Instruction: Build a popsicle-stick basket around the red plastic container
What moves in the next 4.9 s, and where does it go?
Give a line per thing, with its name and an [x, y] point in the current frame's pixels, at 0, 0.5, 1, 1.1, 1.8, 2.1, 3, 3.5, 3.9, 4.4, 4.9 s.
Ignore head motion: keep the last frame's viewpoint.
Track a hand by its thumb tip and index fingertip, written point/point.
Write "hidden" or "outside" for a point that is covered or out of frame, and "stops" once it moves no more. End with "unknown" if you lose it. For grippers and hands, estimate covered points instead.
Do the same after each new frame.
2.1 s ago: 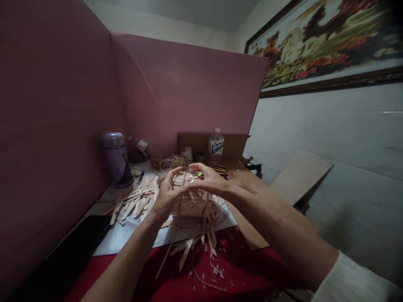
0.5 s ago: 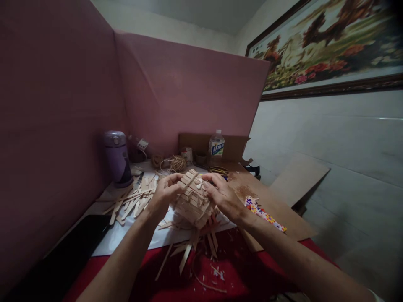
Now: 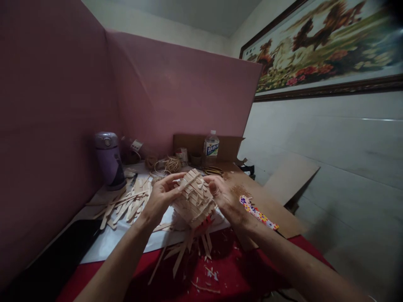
popsicle-stick basket with red plastic liner: [193, 200] [196, 198] [198, 200] [198, 200] [200, 204] stops
floral-patterned hot glue gun: [254, 211] [254, 210] [266, 187] [259, 183] [222, 183] stops
left hand: [188, 186]/[188, 175] [188, 186]/[187, 176] [191, 187]/[189, 179] [192, 189]/[190, 179] [196, 196]/[195, 181] stops
right hand: [212, 180]/[203, 180] [254, 221]/[253, 209] [263, 197]/[269, 206] [258, 197]/[265, 207] [223, 194]/[236, 202] [222, 196]/[232, 203] [221, 196]/[231, 202] [222, 198]/[229, 204] stops

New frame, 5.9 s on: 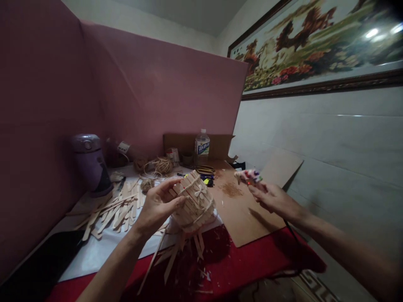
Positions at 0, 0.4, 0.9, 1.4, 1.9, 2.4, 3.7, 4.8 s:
floral-patterned hot glue gun: [252, 180] [241, 205] [247, 209] stops
right hand: [246, 187]/[252, 195] [246, 209]/[242, 200] [197, 195]/[196, 197] [193, 194]/[195, 186] [192, 193]/[194, 186] [192, 192]/[194, 185] [191, 192]/[193, 184] [190, 192]/[194, 181]

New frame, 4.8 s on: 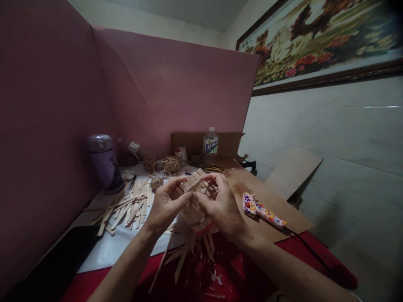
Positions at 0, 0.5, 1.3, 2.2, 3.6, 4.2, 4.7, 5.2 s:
left hand: [195, 193]/[191, 181] [194, 192]/[191, 179] [188, 184]/[186, 180] [193, 188]/[188, 179] [193, 186]/[187, 182] [170, 174]/[173, 183] [189, 184]/[177, 173] [186, 181]/[180, 176]
right hand: [199, 191]/[203, 180] [200, 185]/[204, 178] [223, 180]/[213, 183] [221, 181]/[212, 185] stops

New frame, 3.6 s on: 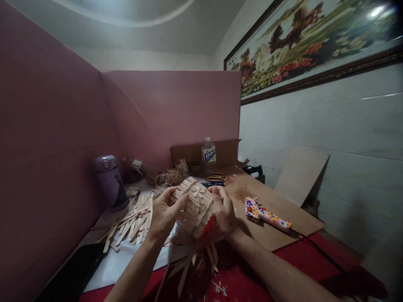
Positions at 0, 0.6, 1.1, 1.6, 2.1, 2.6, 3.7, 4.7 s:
left hand: [189, 194]/[185, 192] [167, 184]/[171, 193] [185, 193]/[175, 184] [182, 190]/[178, 186] [184, 189]/[178, 186] [183, 190]/[178, 188] [180, 194]/[179, 196] [191, 198]/[193, 201]
right hand: [216, 188]/[209, 193] [214, 188]/[209, 192] [213, 189]/[209, 193] [214, 188]/[208, 193] [214, 189]/[209, 193] [212, 191]/[207, 194] [199, 193]/[202, 198] [199, 205]/[198, 209]

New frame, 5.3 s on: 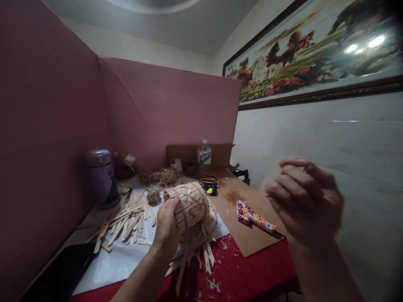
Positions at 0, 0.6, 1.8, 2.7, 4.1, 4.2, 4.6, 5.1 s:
popsicle-stick basket with red plastic liner: [187, 206] [178, 201] [176, 198] hidden [176, 198] [176, 198] [173, 198] [172, 198]
left hand: [181, 196]/[184, 195] [165, 191]/[168, 189] [162, 189]/[166, 188] unknown
right hand: [302, 164]/[303, 167] [213, 182]/[215, 189] [224, 173]/[221, 183] [203, 189]/[205, 194] [230, 167]/[228, 175] [228, 168]/[226, 178] [202, 193]/[201, 196] [210, 187]/[209, 198]

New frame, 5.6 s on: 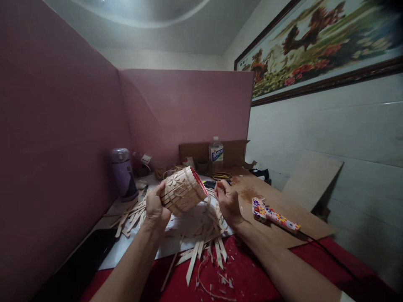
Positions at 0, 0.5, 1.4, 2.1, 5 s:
popsicle-stick basket with red plastic liner: [183, 190] [183, 190] [178, 189] [182, 191] [191, 186]
left hand: [167, 182]/[172, 176] [168, 182]/[173, 174] [160, 184]/[166, 176] [164, 184]/[171, 176] [181, 181]/[184, 181]
right hand: [216, 182]/[216, 193] [217, 179]/[215, 187] [226, 175]/[225, 182] [233, 175]/[228, 183] [218, 177]/[214, 187]

